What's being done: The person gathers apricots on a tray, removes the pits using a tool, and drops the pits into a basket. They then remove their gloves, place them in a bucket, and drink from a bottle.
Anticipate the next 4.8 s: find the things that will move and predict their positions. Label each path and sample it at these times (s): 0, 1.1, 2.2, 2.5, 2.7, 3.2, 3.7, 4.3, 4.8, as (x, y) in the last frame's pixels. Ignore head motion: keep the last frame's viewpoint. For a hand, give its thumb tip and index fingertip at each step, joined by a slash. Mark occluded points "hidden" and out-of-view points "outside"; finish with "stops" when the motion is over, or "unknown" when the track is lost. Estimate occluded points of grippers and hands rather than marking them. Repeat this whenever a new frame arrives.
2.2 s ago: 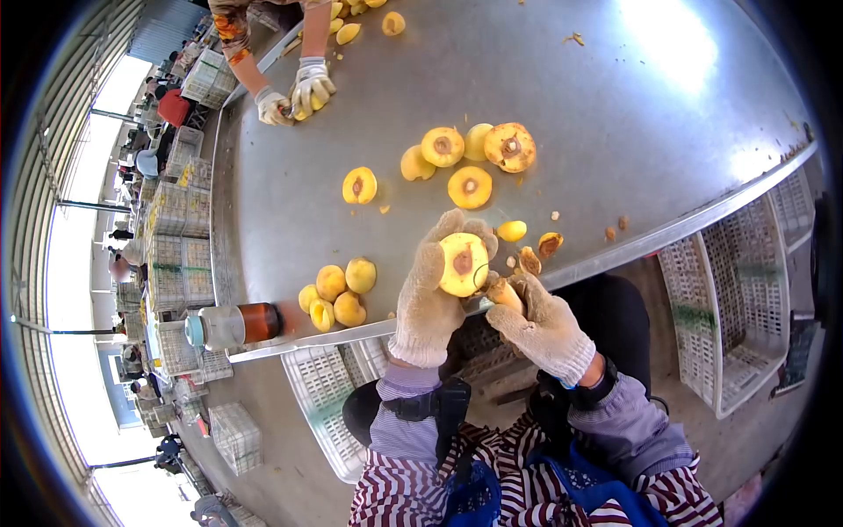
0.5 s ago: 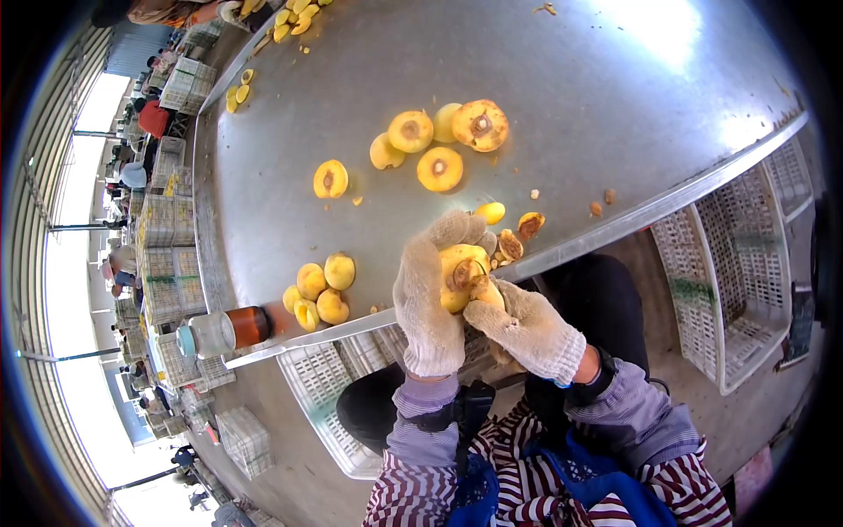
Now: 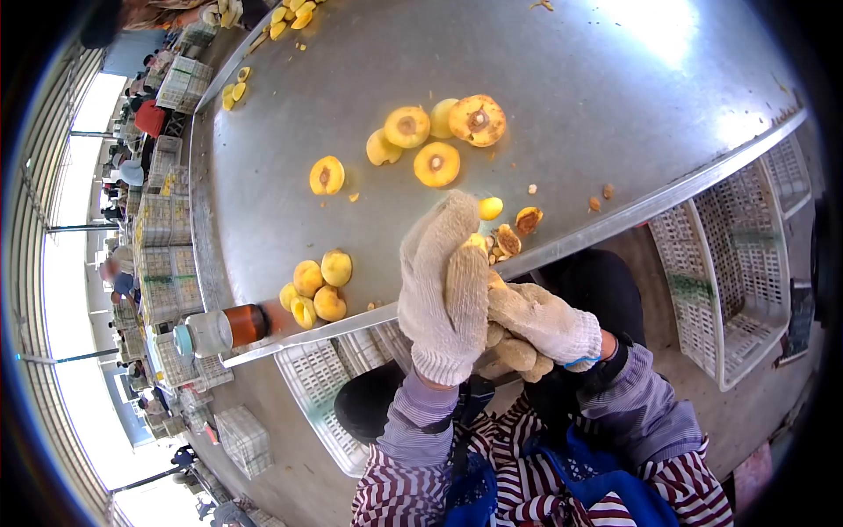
wooden-handled loop pitting tool: (494, 282) (510, 327) (500, 321) (491, 340) (478, 320) (462, 284) (488, 268) (443, 359) (438, 377)
pale yellow apricot half: (476, 245) (472, 251) (513, 275) (473, 268) (372, 256) (350, 294) stops
yellow apricot half: (436, 163) (436, 163) (436, 163) (436, 163) (436, 163) (436, 163) (430, 189) (387, 341) (394, 370)
left hand: (473, 253)/(460, 217) (470, 242)/(456, 205) (477, 247)/(520, 233) (425, 228)/(491, 219) (399, 246)/(381, 230) (427, 245)/(426, 217) (442, 194)/(429, 170) (333, 336)/(366, 296) (331, 376)/(354, 306)
right hand: (485, 294)/(493, 338) (491, 287)/(492, 341) (513, 288)/(475, 325) (501, 312)/(472, 344) (489, 318)/(506, 372) (465, 291)/(468, 301) (480, 289)/(478, 269) (428, 392)/(447, 352) (418, 408)/(444, 375)

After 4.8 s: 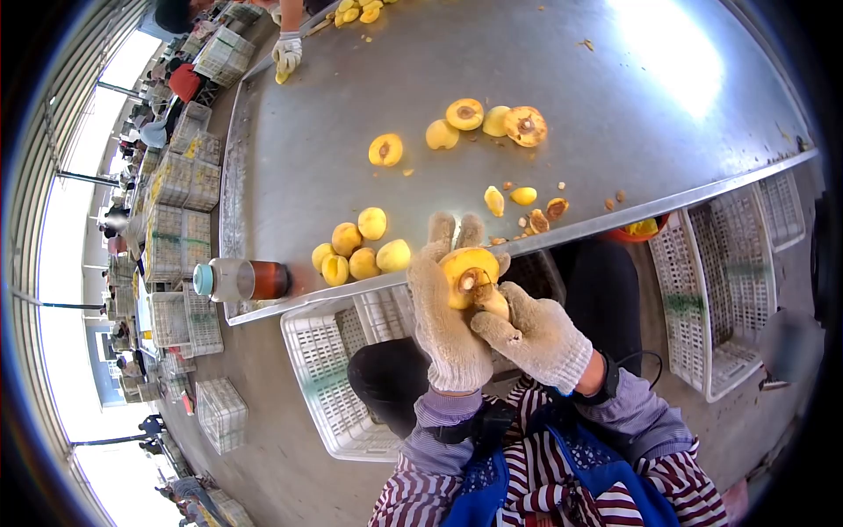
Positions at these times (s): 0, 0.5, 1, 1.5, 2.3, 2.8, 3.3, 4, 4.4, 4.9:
wooden-handled loop pitting tool: (491, 300) (506, 308) (502, 214) (489, 207) (494, 222) (510, 213) (510, 215) (524, 236) (523, 205) (517, 206)
yellow apricot half: (469, 275) (497, 257) (447, 239) (421, 230) stops
yellow apricot half: (385, 150) (385, 150) (385, 150) (416, 143) (474, 198) (499, 183) (495, 191) (494, 192) (442, 195) (442, 195)
yellow apricot half: (464, 113) (464, 113) (464, 113) (464, 113) (464, 113) (464, 113) (464, 113) (464, 113) (464, 113) (493, 180)
left hand: (422, 267)/(437, 226) (471, 254)/(483, 226) (431, 212)/(423, 196) (423, 146)/(413, 138) (451, 179)/(459, 170) (488, 181)/(487, 158) (481, 189)/(480, 165) (470, 162)/(486, 162) (463, 146)/(440, 120) (461, 151)/(486, 152)
right hand: (476, 321)/(491, 307) (503, 287)/(519, 344) (504, 209)/(503, 250) (480, 215)/(485, 235) (484, 233)/(489, 231) (504, 220)/(509, 257) (504, 224)/(506, 252) (531, 221)/(549, 261) (526, 202)/(525, 248) (509, 211)/(502, 233)

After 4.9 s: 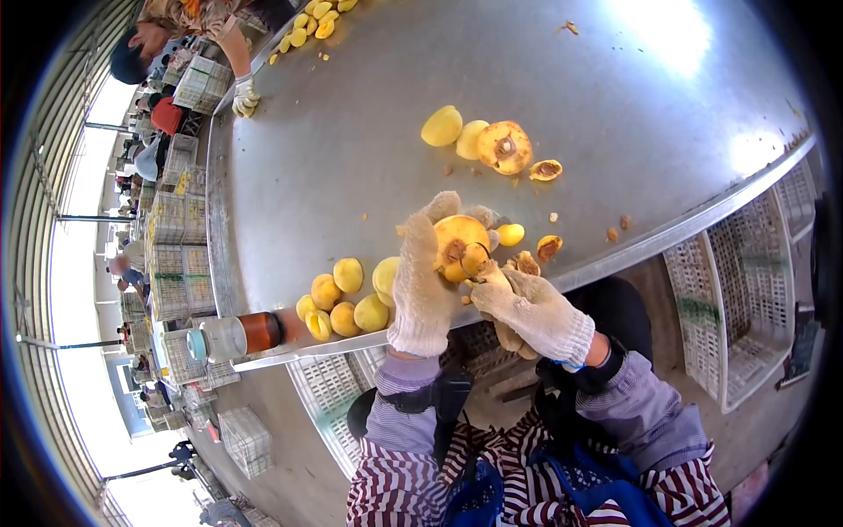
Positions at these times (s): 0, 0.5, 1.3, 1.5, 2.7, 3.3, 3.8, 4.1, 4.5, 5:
wooden-handled loop pitting tool: (491, 277) (497, 294) (505, 279) (527, 241) (496, 291) (516, 289) (512, 329) (521, 299) (540, 261) (527, 262)
yellow apricot half: (460, 245) (491, 263) (388, 227) (372, 222) stops
yellow apricot half: (441, 126) (441, 126) (450, 122) (449, 122) (468, 273) (498, 251) (515, 280) (435, 276) (387, 273) (387, 273)
large blemished apricot half: (503, 148) (503, 148) (503, 148) (503, 148) (503, 148) (503, 148) (503, 148) (503, 148) (528, 144) (502, 223)
left hand: (411, 221)/(451, 203) (467, 244)/(483, 219) (453, 137)/(435, 109) (459, 138)/(442, 112) (422, 271)/(438, 232) (497, 260)/(478, 218) (489, 255)/(520, 228) (428, 253)/(417, 227) (534, 151)/(511, 119) (470, 200)/(484, 176)
right hand: (478, 292)/(477, 307) (488, 301)/(504, 343) (506, 279)/(522, 335) (524, 248)/(521, 303) (483, 315)/(479, 298) (500, 309)/(510, 340) (515, 319)/(513, 365) (533, 309)/(527, 346) (538, 283)/(535, 318) (515, 278)/(511, 291)

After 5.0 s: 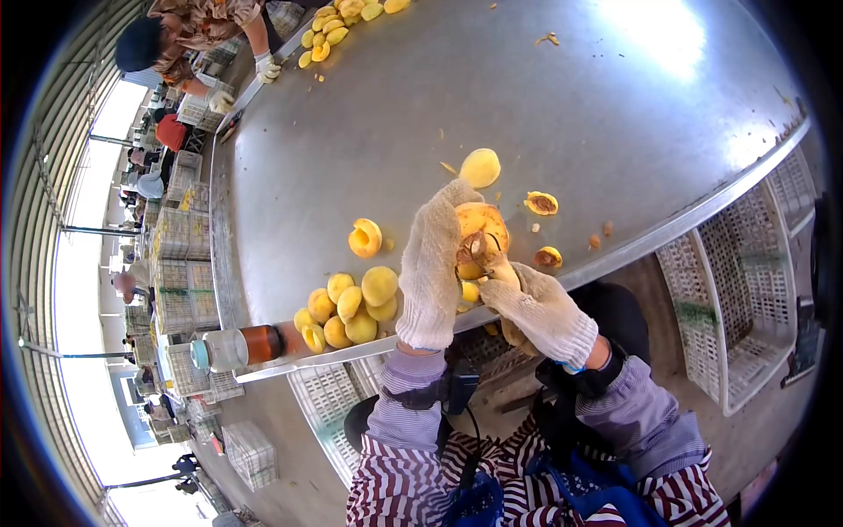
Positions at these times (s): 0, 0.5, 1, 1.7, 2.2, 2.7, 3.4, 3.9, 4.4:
wooden-handled loop pitting tool: (499, 270) (494, 285) (519, 331) (499, 319) (522, 259) (504, 272) (501, 321) (500, 285) (437, 304)
yellow apricot half: (379, 285) (379, 285) (379, 285) (379, 285) (379, 285) (379, 285) (379, 285) (379, 285) (384, 263)
large blemished apricot half: (481, 235) (487, 248) (514, 253) (468, 249) (390, 243) (390, 243) (390, 243) (390, 243) (398, 226)
pale yellow apricot half: (479, 167) (479, 167) (479, 167) (479, 167) (490, 164) (487, 248) (492, 274) (492, 258) (492, 258)
yellow apricot half: (340, 286) (340, 286) (340, 286) (340, 286) (340, 286) (340, 286) (340, 286) (340, 286) (357, 254)
orange-yellow apricot half: (321, 304) (321, 304) (321, 304) (321, 304) (321, 304) (321, 304) (321, 304) (321, 304) (327, 256)
left hand: (439, 214)/(458, 190) (465, 225)/(465, 202) (505, 258)/(495, 218) (449, 223)/(447, 202) (498, 166)/(485, 136) (445, 211)/(489, 201) (444, 216)/(507, 226) (439, 285)/(404, 247) (380, 290)/(335, 253)
right hand: (485, 285)/(487, 299) (481, 303)/(492, 327) (503, 293)/(512, 348) (515, 297)/(499, 333) (520, 270)/(514, 314) (490, 286)/(490, 297) (504, 314)/(529, 360) (505, 287)/(509, 338) (435, 325)/(455, 356)

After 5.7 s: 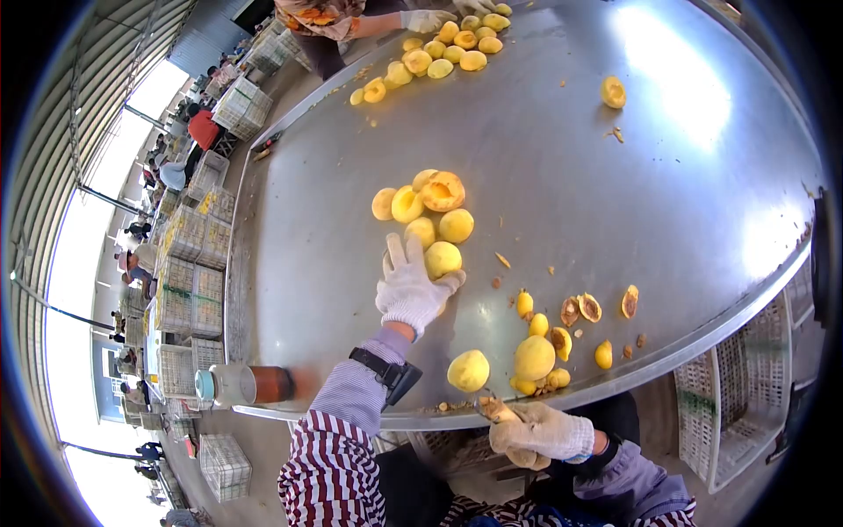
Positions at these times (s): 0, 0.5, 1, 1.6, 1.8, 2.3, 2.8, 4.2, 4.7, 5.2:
wooden-handled loop pitting tool: (497, 411) (537, 393) (547, 390) (621, 330) (632, 326) (631, 316) (620, 340) (649, 349) (648, 349) (635, 351)
large blemished apricot half: (441, 191) (453, 87) (439, 88) stops
yellow apricot half: (613, 92) (613, 92) (613, 92) (556, 50) (541, 40) hidden hidden hidden hidden hidden
pale yellow apricot half: (468, 370) (468, 370) (468, 370) (471, 369) (472, 368) (476, 367) (449, 138) (468, 122) stops
bunch of apricot pits and scraps: (561, 335) (561, 335) (561, 335) (561, 335) (561, 335) (561, 335) (561, 335) (566, 375) (527, 368) (527, 368)
stained plastic basket: (461, 451) (461, 451) (461, 451) (461, 451) (461, 451) (461, 451) (461, 451) (461, 451) (461, 451) (491, 441)
left hand: (457, 282)/(410, 240) (458, 138)/(424, 117) (475, 153)/(457, 130) (614, 104)/(618, 99) (550, 85)/(546, 73) (489, 369)/(498, 327) (470, 170)/(463, 134) (600, 362)/(622, 339) (549, 457)/(552, 432) (528, 496)/(524, 477)
right hand: (492, 435)/(496, 444) (527, 413)/(526, 428) (539, 411)/(535, 426) (619, 338)/(613, 367) (631, 335)/(625, 362) (629, 327)/(609, 360) (612, 357)/(594, 383) (638, 360)/(618, 379) (628, 362)/(617, 368) (616, 361)/(610, 368)

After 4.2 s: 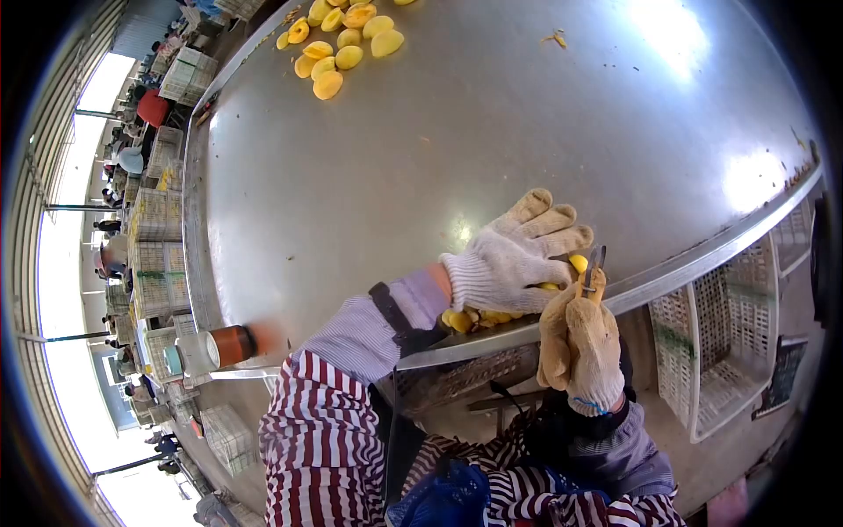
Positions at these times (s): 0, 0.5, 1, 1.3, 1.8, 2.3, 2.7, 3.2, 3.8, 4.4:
wooden-handled loop pitting tool: (593, 281) (592, 280) (573, 283) (537, 268) (453, 293) (461, 374) (541, 278) (532, 278) (537, 268) (648, 200)
bunch of apricot pits and scraps: (507, 306) (465, 297) (465, 297) (463, 293) (466, 271) (484, 380) stops
stained plastic basket: (468, 378) (468, 378) (445, 374) (463, 378) (463, 378) (463, 378) (463, 378) (463, 378) (463, 378) (454, 360)
left hand: (539, 292)/(565, 265) (478, 406)/(478, 377) (486, 438)/(483, 416) (401, 343)/(382, 317) (446, 312)/(448, 289) (407, 402)/(409, 376) (485, 362)/(476, 337) (444, 455)/(436, 420) (490, 351)/(494, 321) (495, 416)/(503, 398)
right hand: (576, 295)/(554, 316) (565, 296)/(554, 301) (548, 294)/(544, 301) (523, 285)/(539, 267) (445, 313)/(464, 297) (451, 401)/(471, 368) (528, 293)/(535, 287) (521, 294)/(528, 287) (531, 289)/(536, 276) (644, 217)/(655, 186)

